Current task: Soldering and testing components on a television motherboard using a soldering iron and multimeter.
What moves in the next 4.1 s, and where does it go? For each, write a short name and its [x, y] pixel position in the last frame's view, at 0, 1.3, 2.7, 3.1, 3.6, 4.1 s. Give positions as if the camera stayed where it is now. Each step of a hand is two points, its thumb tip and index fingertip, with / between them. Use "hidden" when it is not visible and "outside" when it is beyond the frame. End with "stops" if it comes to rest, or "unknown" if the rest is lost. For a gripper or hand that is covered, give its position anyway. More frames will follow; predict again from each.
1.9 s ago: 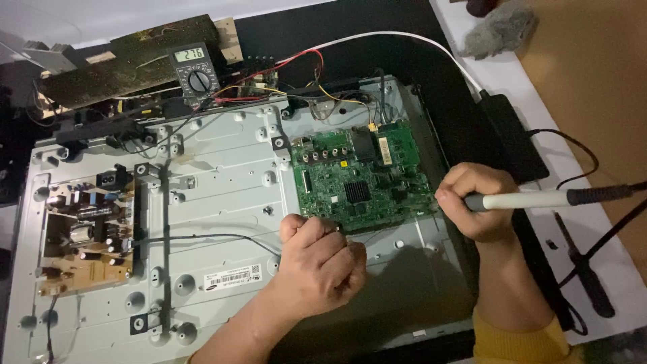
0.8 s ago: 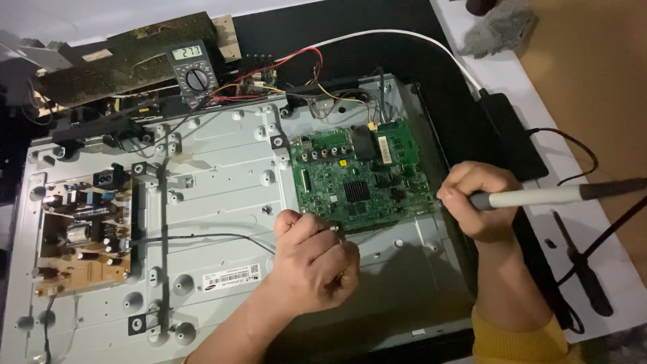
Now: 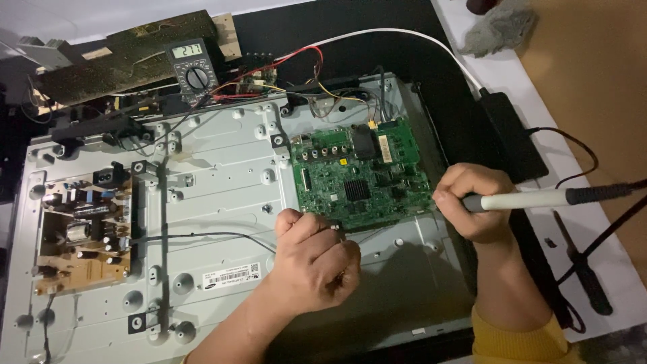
soldering iron with white and grey handle: [524, 199] [521, 202] [519, 203] [504, 205] [486, 215] [481, 218]
left hand: [345, 245]/[343, 260] [326, 232]/[330, 251] [320, 236]/[314, 259] [316, 223]/[325, 232] [316, 223]/[323, 232] [314, 223]/[320, 235]
right hand: [437, 187]/[455, 207] [437, 183]/[451, 198] [434, 184]/[447, 203] [421, 184]/[429, 193] [407, 189]/[418, 202] [405, 190]/[417, 204]

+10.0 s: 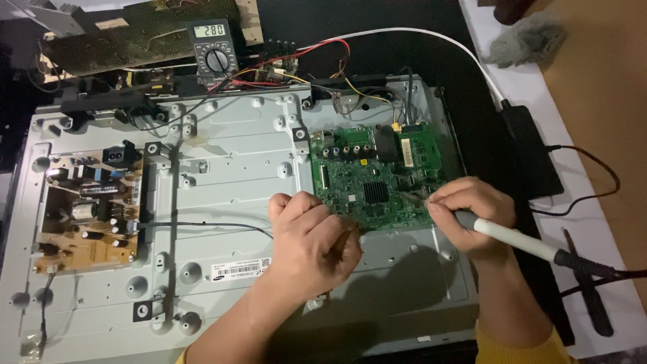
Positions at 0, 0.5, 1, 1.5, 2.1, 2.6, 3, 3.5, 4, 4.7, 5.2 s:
soldering iron with white and grey handle: [510, 236] [510, 236] [510, 236] [524, 240] [514, 240] [511, 239] [507, 239] [505, 244] [504, 244] [510, 245] [510, 244]
left hand: [342, 226]/[349, 235] [341, 227]/[347, 238] [343, 230]/[346, 242] [336, 232]/[343, 242] [331, 233]/[336, 239] [331, 233]/[338, 238] [329, 232]/[337, 239] [329, 233]/[334, 238] [333, 232]/[338, 236] [323, 235]/[331, 241] [324, 235]/[332, 242]
right hand: [427, 201]/[437, 214] [428, 200]/[440, 215] [427, 200]/[439, 215] [439, 202]/[446, 220] [427, 207]/[435, 219] [427, 207]/[437, 219] [426, 208]/[434, 219] [424, 211]/[434, 221] [422, 211]/[433, 221] [429, 209]/[436, 228] [426, 212]/[438, 224]

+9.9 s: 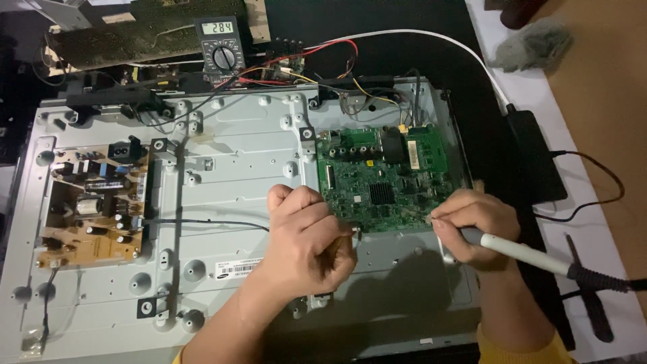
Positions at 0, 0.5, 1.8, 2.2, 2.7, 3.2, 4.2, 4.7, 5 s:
soldering iron with white and grey handle: [518, 252] [517, 250] [533, 245] [523, 245] [523, 245] [521, 246] hidden hidden hidden
left hand: [334, 235]/[340, 240] [329, 236]/[336, 246] [331, 237]/[337, 245] [331, 238]/[339, 245] [330, 237]/[336, 245] [330, 235]/[341, 243] [330, 240]/[339, 249] [324, 247]/[333, 251] [324, 246]/[335, 249]
right hand: [435, 220]/[445, 233] [435, 215]/[447, 232] [443, 210]/[450, 228] [437, 215]/[447, 233] [437, 213]/[447, 231] [433, 216]/[442, 233] outside outside outside

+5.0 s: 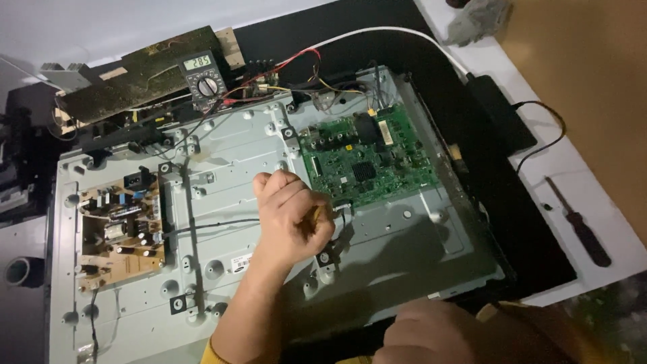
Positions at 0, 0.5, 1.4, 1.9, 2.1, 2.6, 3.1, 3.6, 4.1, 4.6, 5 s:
soldering iron with white and grey handle: hidden hidden [498, 217] [482, 219] [480, 221] [472, 224] [471, 228] [488, 227] [485, 226] [482, 228] [493, 228]
right hand: outside [411, 339]/[419, 334] [442, 190]/[443, 195] [425, 190]/[428, 196] [423, 191]/[427, 198] [415, 191]/[422, 198] [416, 197]/[418, 200] [435, 196]/[436, 197] [431, 196]/[433, 199] [428, 194]/[431, 199] [438, 196]/[439, 202]

